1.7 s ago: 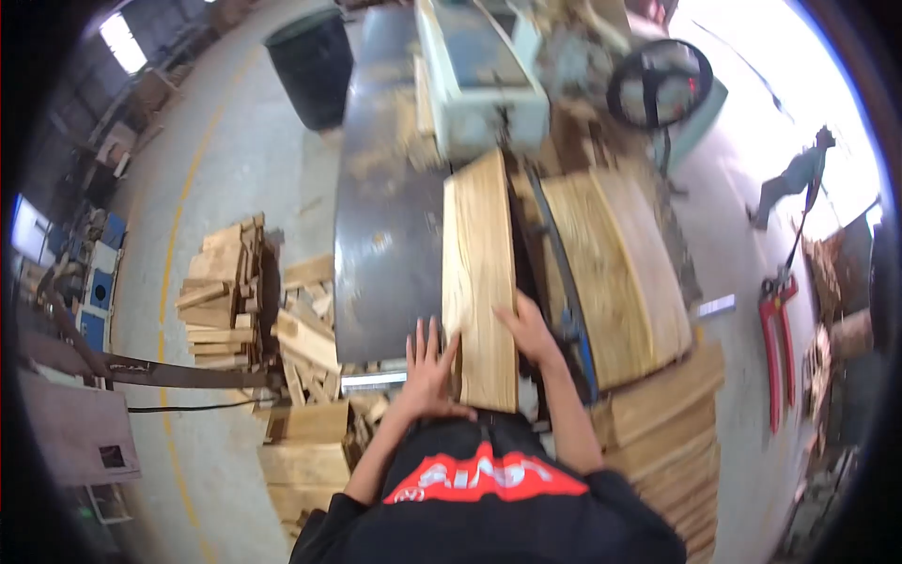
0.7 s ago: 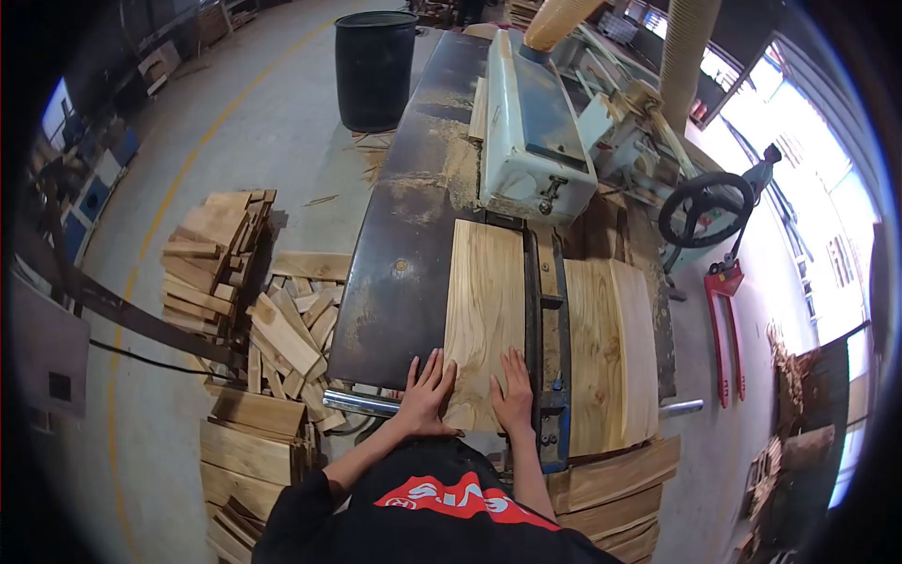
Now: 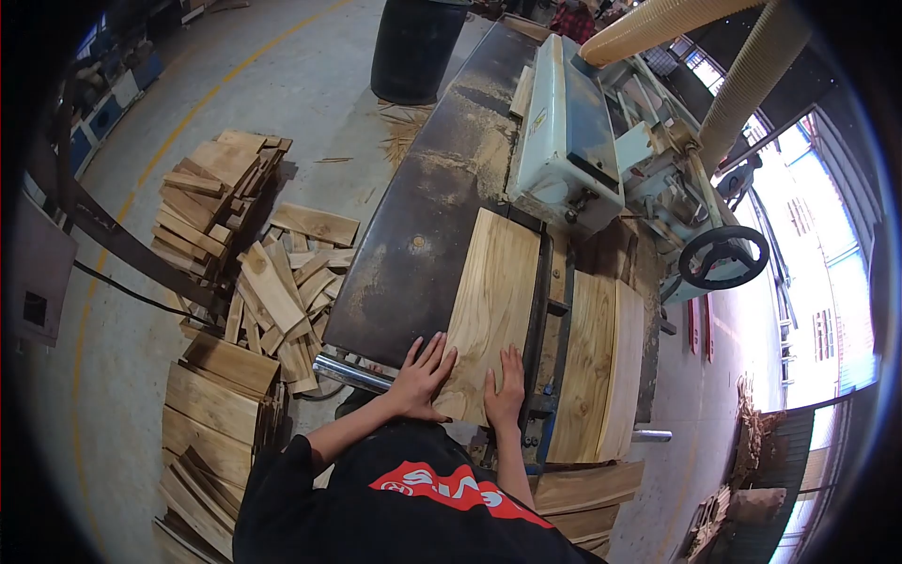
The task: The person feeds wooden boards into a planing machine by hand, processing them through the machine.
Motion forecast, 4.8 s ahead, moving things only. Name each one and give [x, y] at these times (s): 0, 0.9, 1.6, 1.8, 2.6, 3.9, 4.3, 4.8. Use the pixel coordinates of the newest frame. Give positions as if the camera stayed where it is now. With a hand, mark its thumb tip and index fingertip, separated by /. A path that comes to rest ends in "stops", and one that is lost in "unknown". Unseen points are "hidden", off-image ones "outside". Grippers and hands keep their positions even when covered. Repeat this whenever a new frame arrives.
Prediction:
wide pale wooden board: [490, 313] [514, 306] [537, 305] [542, 305] [551, 273] [545, 245] [536, 224] [584, 177]
right hand: [492, 372]/[505, 349] [495, 373]/[510, 351] [490, 380]/[508, 358] [492, 377]/[508, 356] [503, 322]/[519, 305] [516, 289]/[529, 275] [521, 261]/[524, 254] [565, 295]/[571, 291]

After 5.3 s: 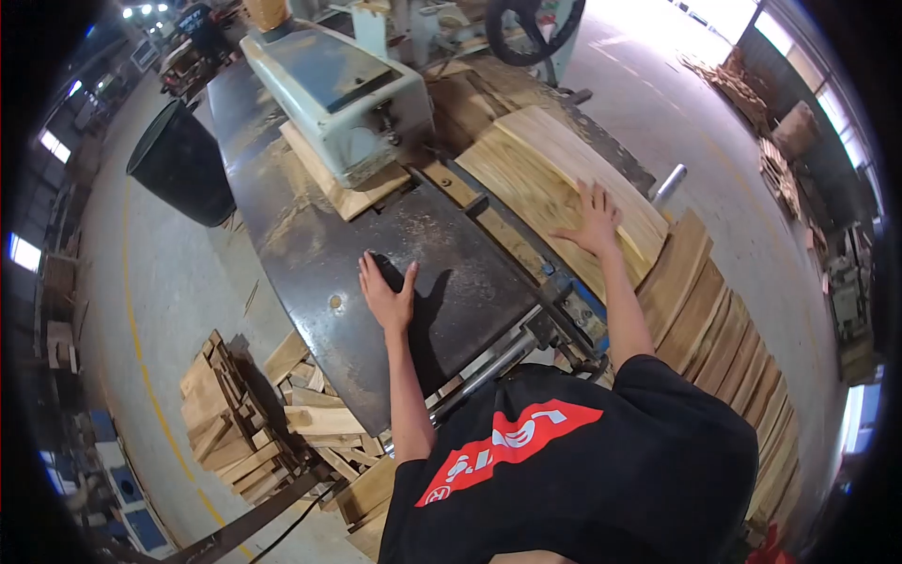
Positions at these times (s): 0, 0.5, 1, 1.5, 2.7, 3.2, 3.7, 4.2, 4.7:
wide golden wooden board: [585, 172] [591, 158] [557, 204] [473, 294] [426, 257] [407, 237] [393, 223] [380, 211] [261, 97]
wide wavy-grained wooden board: [528, 195] [528, 195] [528, 195] [528, 195] [528, 195] [528, 195] [528, 195] [528, 195] [564, 206]
left hand: [415, 264]/[365, 253] [411, 264]/[368, 251] [459, 306]/[421, 283] [532, 404]/[447, 359] [488, 352]/[437, 322] [466, 325]/[408, 296] [444, 301]/[387, 273] [420, 294]/[365, 280] [417, 308]/[373, 293]
right hand: [552, 234]/[582, 181] [609, 179]/[608, 163] [598, 166]/[589, 149] [498, 250]/[494, 236] [484, 301]/[479, 276] [455, 271]/[450, 250] [433, 247]/[429, 228] [408, 224]/[404, 209] [552, 231]/[581, 193]

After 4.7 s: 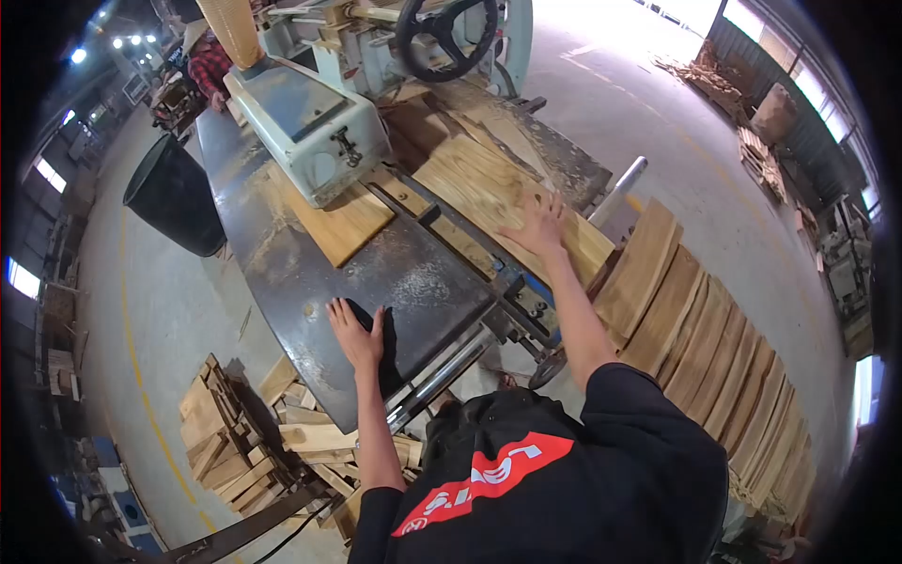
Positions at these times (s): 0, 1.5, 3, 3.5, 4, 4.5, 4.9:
wide wavy-grained wooden board: [507, 204] [493, 225] [387, 282] [364, 249] [345, 235] [342, 233] [338, 228]
left hand: [379, 312]/[339, 300] [409, 340]/[379, 320] [446, 376]/[390, 337] [422, 332]/[366, 298] [400, 307]/[346, 280] [400, 307]/[347, 280] [391, 299]/[340, 270]
right hand: [500, 230]/[526, 191] [535, 225]/[546, 240] [439, 305]/[429, 299] [406, 258]/[405, 254] [388, 244]/[388, 242] [391, 249]/[390, 246] [380, 251]/[381, 246]

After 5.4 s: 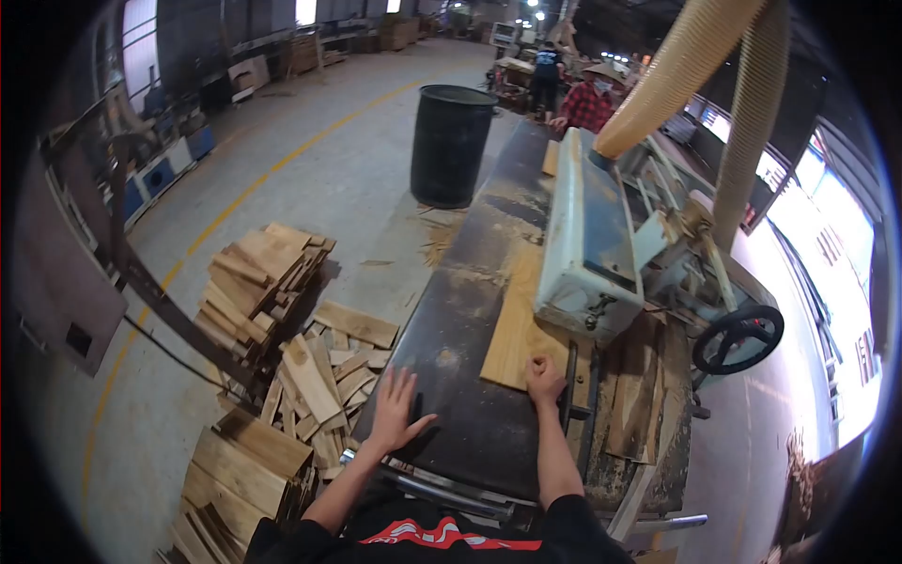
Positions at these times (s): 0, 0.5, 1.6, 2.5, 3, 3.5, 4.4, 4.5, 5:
wide wavy-grained wooden board: [521, 321] [496, 333] hidden hidden hidden hidden hidden hidden hidden
stack of wooden boards: hidden [222, 563] [222, 563] [227, 562] outside outside [506, 557] [533, 552] [648, 492]
left hand: [433, 417]/[411, 375] [313, 506]/[305, 518] outside outside outside outside [433, 470]/[436, 463] [523, 464]/[518, 466] [687, 405]/[670, 417]
right hand: [531, 358]/[537, 360] [444, 368]/[459, 351] [356, 456]/[351, 438] [174, 524]/[184, 516] [173, 524]/[185, 512] [235, 510]/[246, 512] outside outside outside

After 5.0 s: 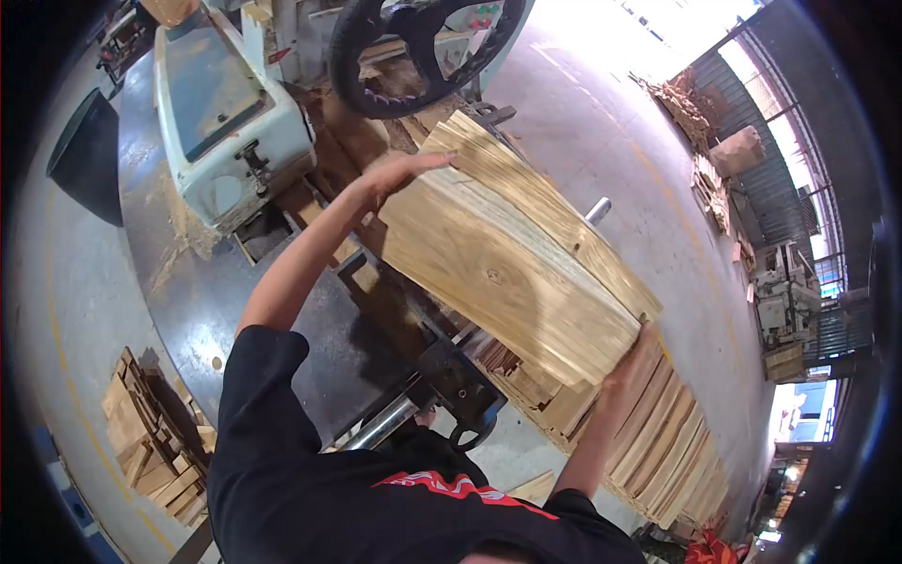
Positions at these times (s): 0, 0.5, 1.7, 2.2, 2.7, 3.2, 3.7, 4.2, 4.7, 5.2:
stack of wooden boards: [514, 257] [486, 264] [481, 273] stops
tapered wooden board with a knot: hidden [476, 260] [370, 413] [330, 433] [231, 491] [218, 496] hidden hidden hidden hidden
brown-grained wooden board: hidden hidden [505, 234] [505, 234] [505, 234] [496, 248] [391, 384] [339, 411] [317, 341] [288, 310]
left hand: [453, 154]/[452, 175] [407, 174]/[386, 149] [349, 434]/[363, 421] [309, 446]/[319, 429] [225, 509]/[233, 508] [213, 504]/[220, 507] [397, 496]/[313, 469] [417, 483]/[346, 453] [396, 417]/[341, 389] [352, 377]/[304, 347]
right hand: [646, 324]/[636, 310] [595, 310]/[580, 311] [432, 412]/[415, 415] [392, 454]/[381, 435] [466, 347]/[506, 279] [508, 317]/[537, 249] [435, 388]/[377, 396] [388, 412]/[382, 387] [371, 407]/[360, 380] [333, 363]/[325, 341]

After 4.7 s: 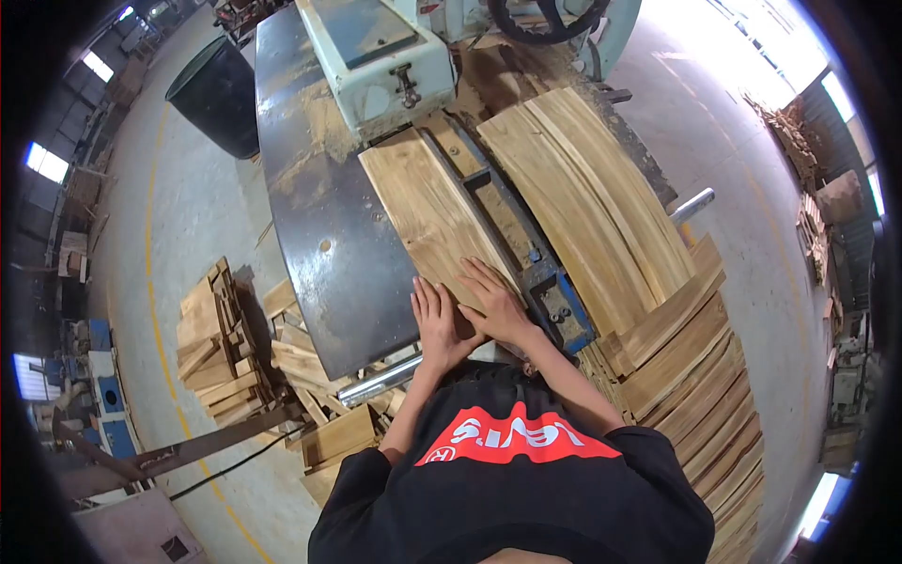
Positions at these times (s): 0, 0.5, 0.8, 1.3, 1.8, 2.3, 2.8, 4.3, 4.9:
brown-grained wooden board: [434, 223] [416, 189] [420, 177] [407, 170] [397, 167] [397, 167] hidden hidden hidden
narrow pale wooden board: hidden hidden [597, 198] [598, 203] [508, 254] [449, 279] [453, 214] [417, 154] [417, 154]
narrow streaked wooden board: hidden hidden hidden hidden hidden [615, 202] [615, 202] [617, 189] [425, 278]
left hand: [484, 329]/[441, 282] [453, 279]/[417, 238] [438, 248]/[399, 205] [414, 216]/[374, 190] [502, 377]/[470, 280] [501, 378]/[445, 304] [486, 305]/[454, 250] [423, 231]/[405, 213] [429, 323]/[442, 311]
right hand: [464, 307]/[461, 277] [440, 257]/[438, 235] [513, 250]/[517, 229] [574, 280]/[603, 240] [536, 283]/[505, 273] [479, 294]/[475, 279] [483, 325]/[481, 304] [630, 277]/[672, 239] [488, 361]/[508, 304]

